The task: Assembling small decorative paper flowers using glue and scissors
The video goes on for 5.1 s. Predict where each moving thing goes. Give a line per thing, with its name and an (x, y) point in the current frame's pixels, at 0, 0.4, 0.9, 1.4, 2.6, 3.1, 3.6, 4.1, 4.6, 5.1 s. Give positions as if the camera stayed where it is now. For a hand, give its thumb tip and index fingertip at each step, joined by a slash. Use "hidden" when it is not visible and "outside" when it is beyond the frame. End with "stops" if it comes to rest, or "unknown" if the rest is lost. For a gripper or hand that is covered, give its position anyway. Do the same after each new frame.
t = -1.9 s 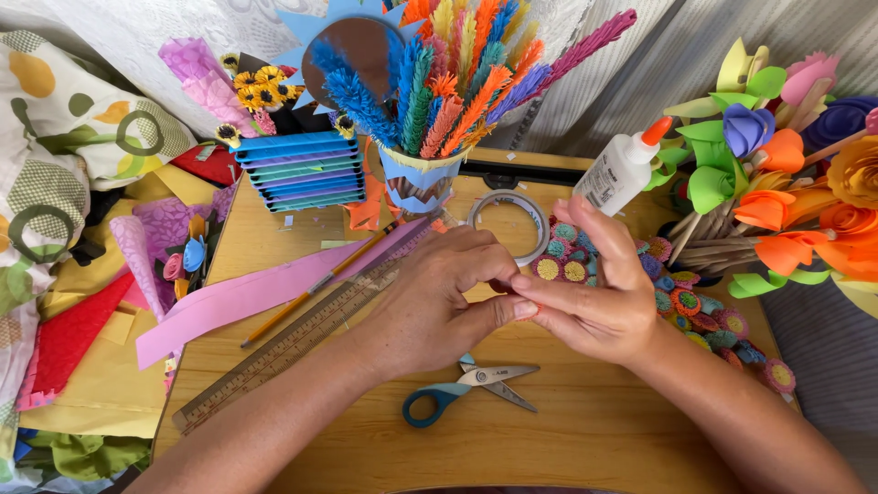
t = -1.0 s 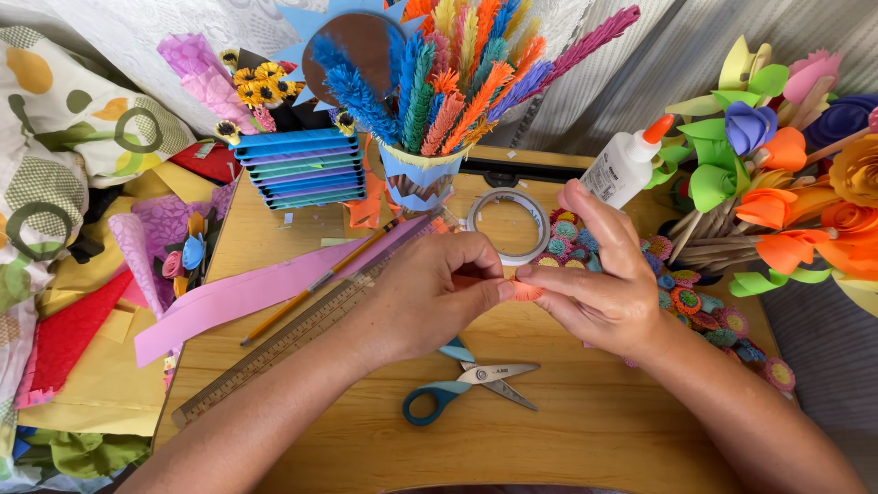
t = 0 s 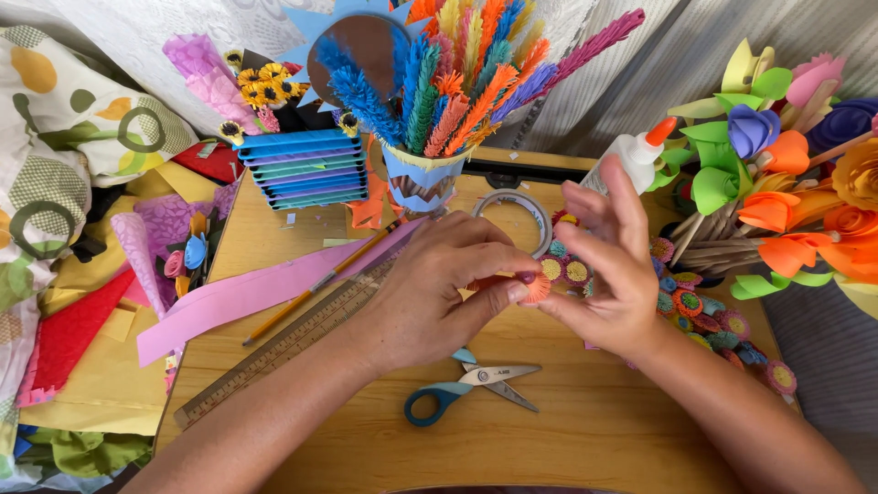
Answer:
small orange fringed paper flower: (534, 288) (536, 304) (536, 303) (539, 289) (540, 295) (513, 269) (510, 257) (512, 280) (525, 282) (527, 301)
left hand: (525, 285)/(540, 270) (538, 308)/(554, 274) (537, 310)/(527, 291) (531, 292)/(525, 275) (533, 287)/(545, 285) (507, 265)/(510, 258) (508, 259)/(500, 253) (525, 286)/(508, 284) (518, 276)/(506, 275) (525, 292)/(517, 278)
right hand: (532, 295)/(562, 232) (538, 305)/(536, 289) (535, 303)/(534, 284) (538, 289)/(534, 268) (578, 348)/(662, 278) unknown

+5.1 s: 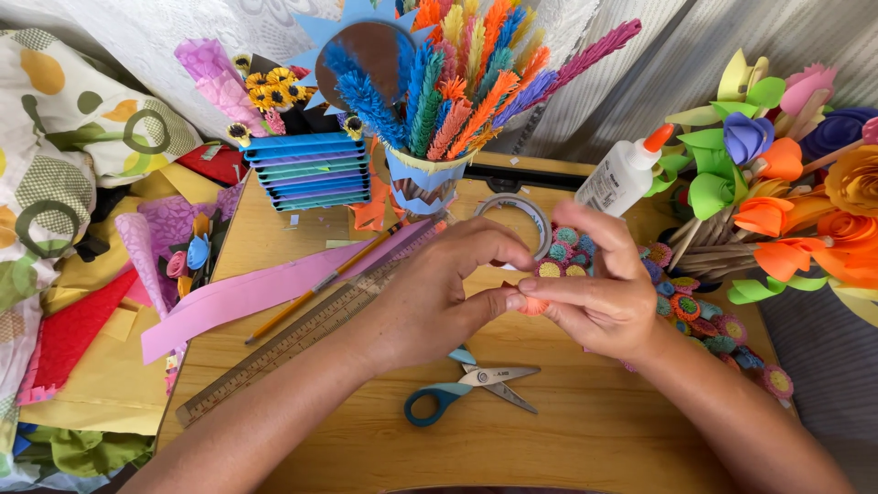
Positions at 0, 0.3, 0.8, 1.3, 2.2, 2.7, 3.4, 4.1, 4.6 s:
small orange fringed paper flower: (532, 303) (531, 287) (517, 272) (522, 266) (531, 292) (527, 278) (577, 290) (663, 424) (737, 204)
left hand: (531, 294)/(524, 280) (521, 278)/(531, 275) (509, 263)/(510, 259) (523, 273)/(508, 278) (524, 277)/(522, 284) (518, 274)/(528, 256) (512, 249)/(517, 243) (598, 207)/(583, 196) (584, 207)/(592, 161)
right hand: (529, 298)/(527, 282) (523, 304)/(538, 240) (513, 295)/(523, 242) (542, 294)/(527, 246) (528, 292)/(532, 290) (533, 283)/(530, 262) (587, 300)/(567, 277) (690, 424)/(645, 414) (747, 220)/(746, 181)

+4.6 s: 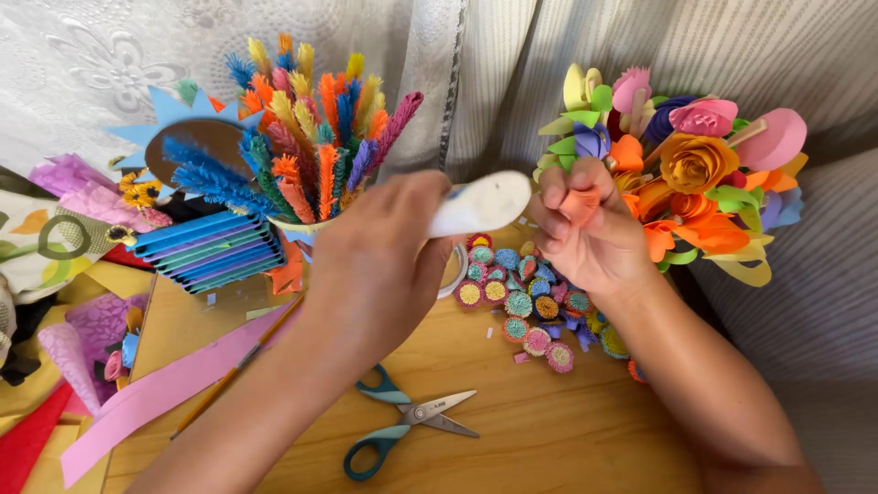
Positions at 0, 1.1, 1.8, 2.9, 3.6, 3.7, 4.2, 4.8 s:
small orange fringed paper flower: (579, 207) (496, 276) (499, 286) (518, 257) (512, 259) stops
white glue bottle with orange nozzle: (466, 210) (337, 145) (333, 146) (427, 244) (431, 247) (429, 245) (435, 248) (436, 252)
left hand: (450, 236)/(440, 195) (366, 179)/(347, 134) (360, 175)/(343, 130) (432, 227)/(451, 204) (437, 233)/(457, 209) (437, 232)/(457, 208) (440, 233)/(462, 211) (443, 238)/(465, 215)
right hand: (590, 219)/(580, 186) (509, 285)/(492, 256) (515, 293)/(492, 268) (529, 271)/(520, 243) (523, 277)/(514, 250) (520, 276)/(512, 252) (509, 279)/(514, 253) (508, 274)/(510, 254)

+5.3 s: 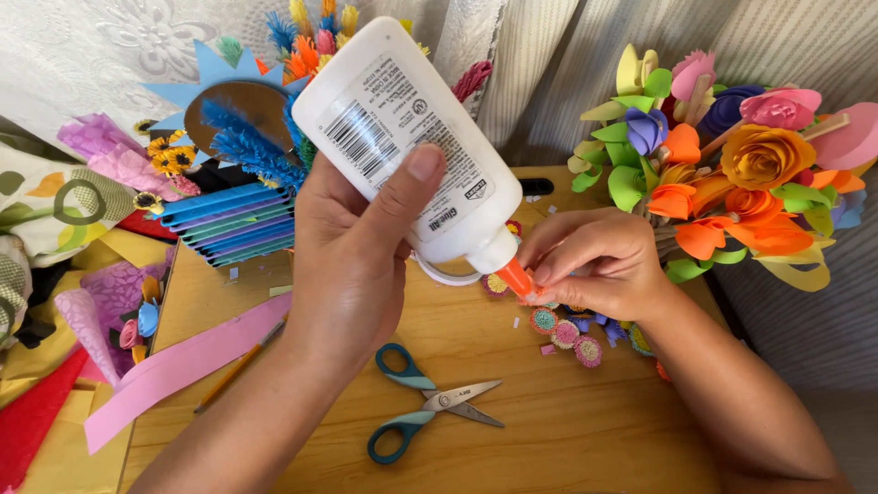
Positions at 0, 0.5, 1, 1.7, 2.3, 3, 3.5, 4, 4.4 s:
small orange fringed paper flower: (535, 292) (526, 297) (526, 298) (531, 292) (536, 279) (535, 267) (532, 275) (533, 289) (490, 445)
white glue bottle with orange nozzle: (413, 148) (412, 148) (421, 154) (424, 157) (412, 151) (398, 137) (396, 140) (388, 150) (578, 227)
left hand: (426, 158)/(413, 126) (443, 170)/(428, 127) (459, 191)/(442, 144) (475, 209)/(453, 162) (463, 205)/(435, 157) (423, 163)/(397, 116) (435, 182)/(402, 143) (443, 211)/(423, 192) (543, 215)/(562, 194)
right hand: (539, 299)/(542, 282) (540, 306)/(539, 289) (539, 306)/(539, 285) (541, 299)/(543, 279) (545, 289)/(550, 266) (546, 280)/(534, 250) (548, 284)/(535, 256) (544, 299)/(534, 273) (513, 442)/(480, 429)

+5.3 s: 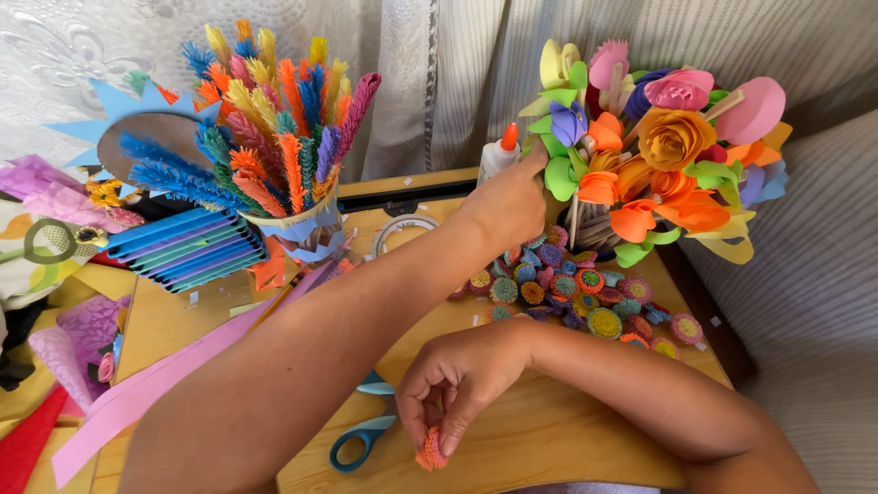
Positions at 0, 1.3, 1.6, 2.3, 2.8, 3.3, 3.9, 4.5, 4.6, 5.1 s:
small orange fringed paper flower: (431, 450) (431, 301) (422, 299) (413, 306) (399, 307) (402, 308) (390, 309) (391, 315) stops
left hand: (503, 217)/(508, 214) (414, 308)/(412, 286) (406, 310)/(403, 291) (404, 316)/(394, 291) (388, 309)/(381, 302) (391, 308)/(384, 299) (385, 311)/(380, 298) (381, 316)/(378, 312) (381, 313)/(376, 310) (384, 312)/(377, 298)
right hand: (449, 453)/(423, 448) (443, 309)/(453, 302) (437, 308)/(444, 299) (438, 311)/(439, 299) (423, 316)/(418, 300) (412, 316)/(408, 303) (409, 312)/(406, 306) (407, 334)/(409, 315) (409, 332)/(409, 317) (412, 344)/(405, 329)

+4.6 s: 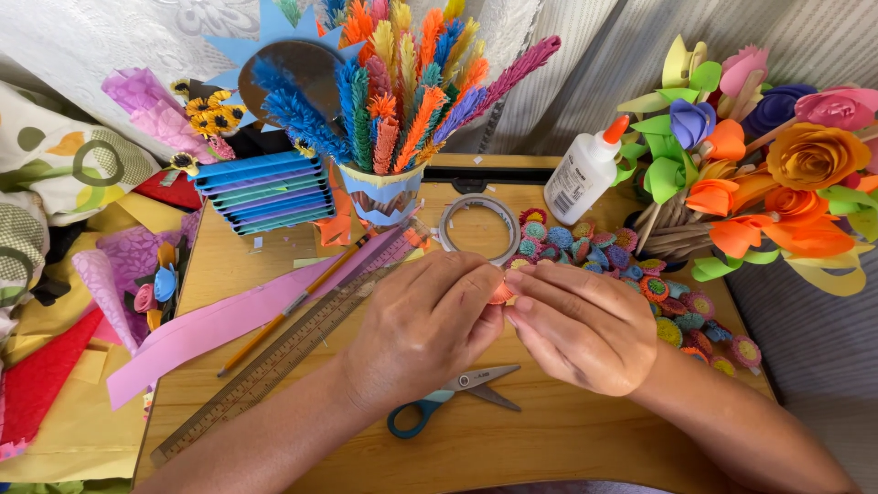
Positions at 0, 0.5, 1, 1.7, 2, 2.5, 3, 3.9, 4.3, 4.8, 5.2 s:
small orange fringed paper flower: (501, 292) (495, 295) (494, 276) (495, 285) (497, 278) (504, 271) (484, 286) (495, 303) (492, 305) (494, 293) (499, 288)
left hand: (498, 290)/(493, 287) (493, 289)/(497, 274) (489, 270)/(489, 252) (491, 284)/(503, 250) (493, 282)/(495, 241) (501, 282)/(481, 227) (481, 296)/(470, 264) (481, 304)/(487, 286) (485, 312)/(488, 290) (488, 314)/(469, 277) (458, 280)/(466, 284)
right hand: (511, 314)/(520, 299) (517, 326)/(513, 311) (541, 287)/(532, 259) (516, 294)/(509, 286) (509, 289)/(507, 272) (511, 287)/(510, 268) (493, 309)/(492, 285) (500, 320)/(527, 245) (497, 321)/(512, 239) (502, 315)/(511, 281) (498, 305)/(500, 281)

